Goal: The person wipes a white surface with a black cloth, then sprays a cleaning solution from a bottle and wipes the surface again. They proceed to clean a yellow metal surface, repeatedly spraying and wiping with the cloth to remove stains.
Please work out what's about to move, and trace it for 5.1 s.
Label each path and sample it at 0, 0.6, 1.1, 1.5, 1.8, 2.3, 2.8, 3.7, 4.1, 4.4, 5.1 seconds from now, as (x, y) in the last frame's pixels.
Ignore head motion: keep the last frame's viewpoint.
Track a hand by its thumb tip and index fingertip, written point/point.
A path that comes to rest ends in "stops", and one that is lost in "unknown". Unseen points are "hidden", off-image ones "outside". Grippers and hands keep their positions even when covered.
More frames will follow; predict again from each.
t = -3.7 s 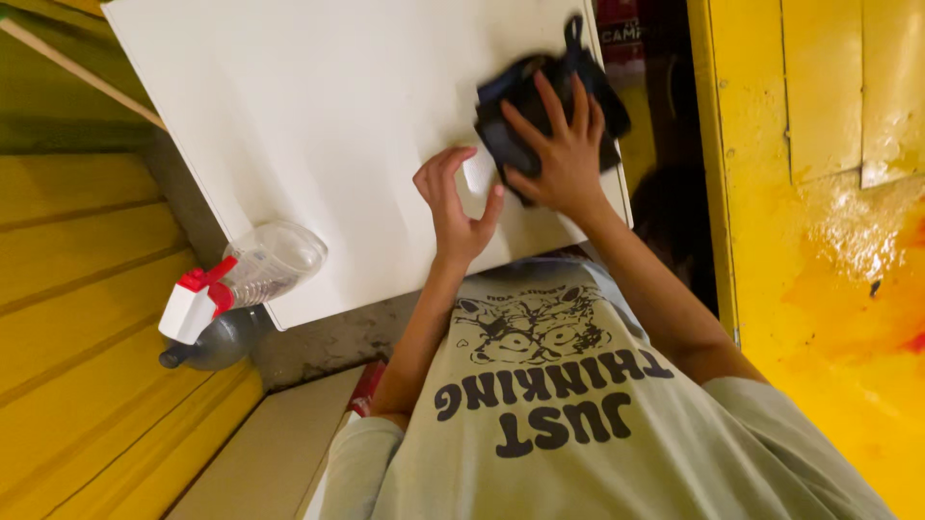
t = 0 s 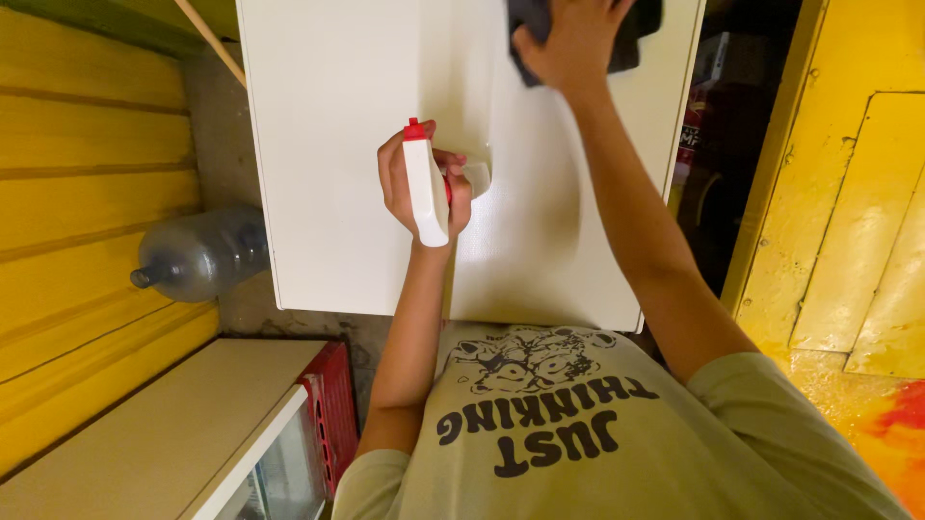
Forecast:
black cloth: hidden (543, 70) (507, 38) (612, 70) (475, 101) (398, 61) (346, 30) (471, 175) (406, 233) (475, 191) (550, 176)
clear spray bottle with white and red trigger: (437, 179) (449, 181) (387, 179) (347, 184) (349, 189) (277, 197) (296, 224) (265, 336) (261, 319) (267, 308) (327, 297)
left hand: (444, 163)/(423, 126) (458, 164)/(438, 130) (390, 161)/(366, 124) (359, 166)/(329, 133) (363, 169)/(334, 139) (296, 179)/(262, 150) (306, 201)/(279, 176) (293, 316)/(283, 301) (285, 301)/(278, 280) (294, 292)/(284, 271) (352, 285)/(353, 261)

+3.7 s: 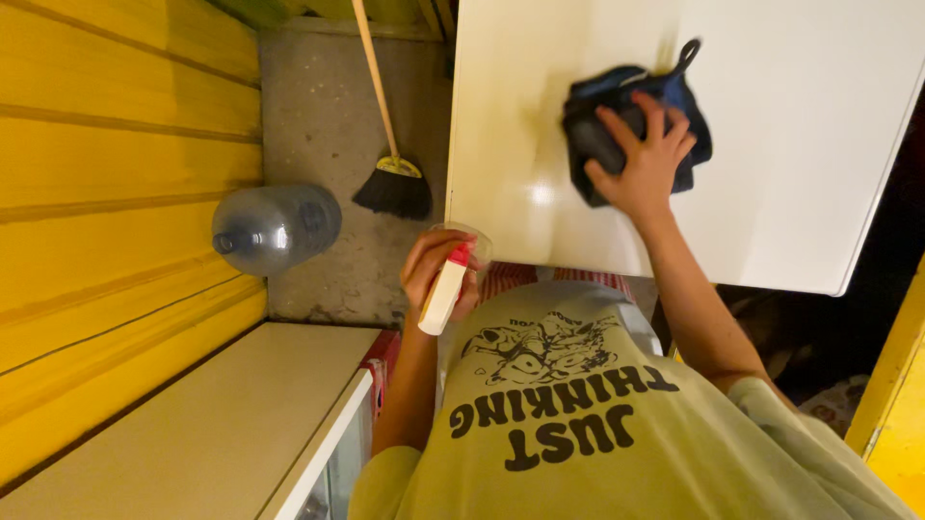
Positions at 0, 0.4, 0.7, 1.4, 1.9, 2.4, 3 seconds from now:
black cloth: (636, 133) (552, 194) (638, 150) (706, 142) (761, 247) (829, 383) (851, 418)
clear spray bottle with white and red trigger: (451, 277) (445, 260) (451, 248) (519, 237) (566, 220) (730, 287) outside
left hand: (469, 262)/(465, 243) (461, 245)/(462, 220) (467, 238)/(470, 211) (538, 230)/(550, 202) (586, 219)/(606, 190) (738, 292)/(785, 280) outside
right hand: (583, 166)/(591, 113) (523, 244)/(520, 193) (559, 176)/(606, 122) (635, 153)/(698, 110) (700, 234)/(783, 217) (778, 377)/(839, 385) (793, 413)/(861, 420)

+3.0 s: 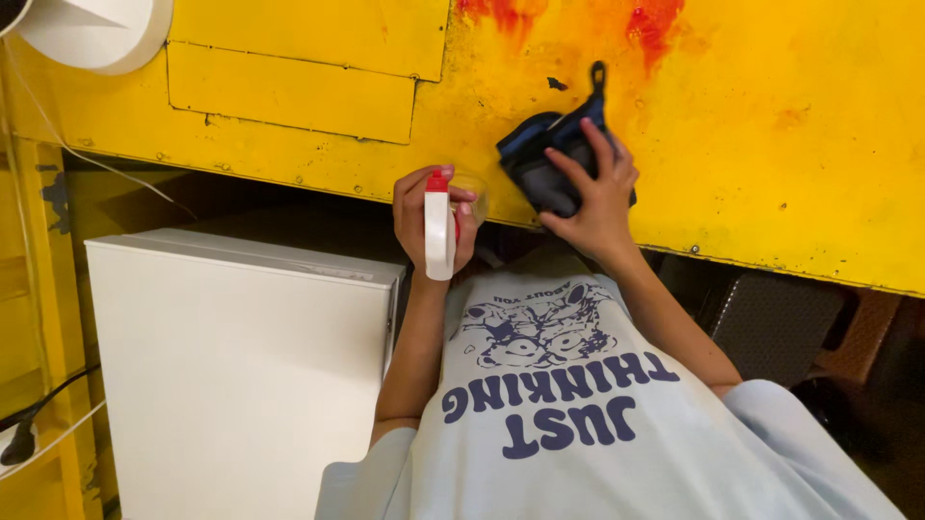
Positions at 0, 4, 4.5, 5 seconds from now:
black cloth: (561, 162) outside (558, 5) (653, 46)
clear spray bottle with white and red trigger: (445, 220) (460, 168) (462, 159) (464, 159)
left hand: (461, 199)/(444, 175) (479, 153)/(467, 114) (482, 147)/(470, 111) (485, 147)/(472, 107)
right hand: (556, 215)/(559, 158) (460, 18)/outside (517, 8)/outside (606, 43)/(648, 3)

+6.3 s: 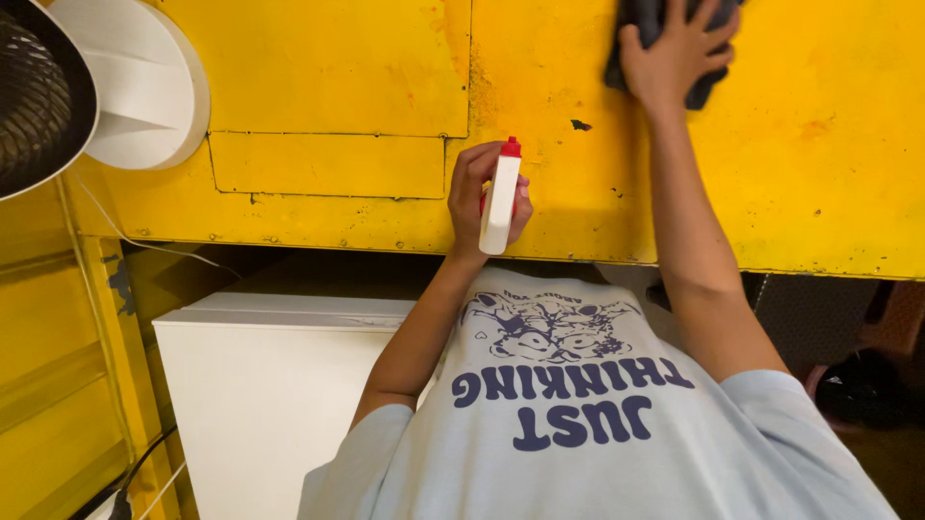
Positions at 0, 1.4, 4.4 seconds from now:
black cloth: (672, 43) (446, 25) outside
clear spray bottle with white and red trigger: (502, 198) (324, 211) (260, 115)
left hand: (517, 183)/(504, 147) (336, 190)/(292, 171) (273, 88)/(214, 67)
right hand: (629, 34)/outside (418, 56)/(411, 8) (442, 14)/outside

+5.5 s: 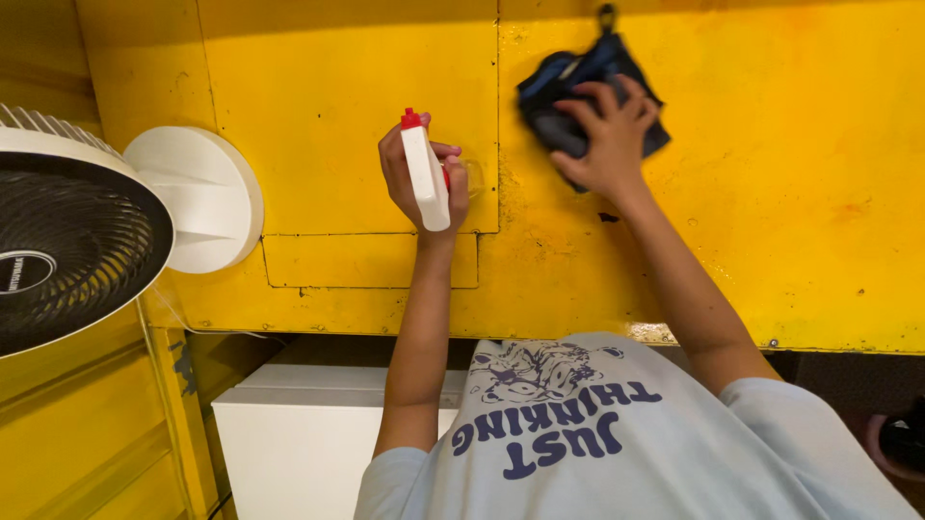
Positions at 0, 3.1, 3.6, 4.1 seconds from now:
black cloth: (590, 110) (698, 11) outside outside
clear spray bottle with white and red trigger: (434, 173) (592, 84) (610, 81) (615, 85)
left hand: (448, 158)/(422, 121) (611, 71)/(595, 26) (622, 67)/(608, 22) (641, 77)/(616, 29)
right hand: (557, 146)/(563, 98) (631, 48)/outside (602, 56)/(605, 11) outside

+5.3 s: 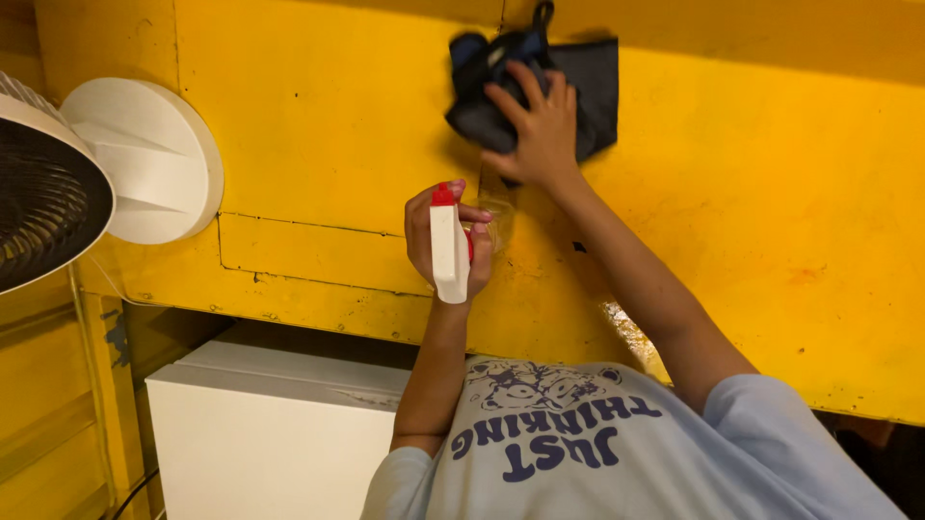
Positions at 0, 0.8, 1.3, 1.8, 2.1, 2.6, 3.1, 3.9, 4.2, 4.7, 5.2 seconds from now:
black cloth: (532, 101) (637, 110) (604, 163) (567, 238) (526, 225) (596, 226) (673, 224) (725, 285) (826, 235) (827, 248) (820, 254)
clear spray bottle with white and red trigger: (458, 240) (412, 285) (396, 325) (374, 359) (406, 368) (511, 379) (579, 384) (660, 395) (670, 390) (639, 359) (645, 342)
left hand: (473, 223)/(450, 188) (427, 266)/(401, 238) (412, 303)/(384, 280) (387, 343)/(356, 324) (424, 351)/(395, 325) (526, 367)/(518, 334) (596, 372)/(601, 338) (673, 388)/(693, 356) (679, 381)/(705, 355) (655, 349)/(682, 324) (660, 332)/(682, 304)
right hand: (493, 140)/(499, 77) (579, 157)/(590, 107) (558, 207)/(564, 156) (533, 284)/(527, 238) (493, 269)/(498, 225) (547, 261)/(569, 221) (607, 254)/(638, 217) (680, 323)/(699, 289) (753, 224)/(795, 202) (754, 239)/(794, 219) (752, 257)/(788, 232)

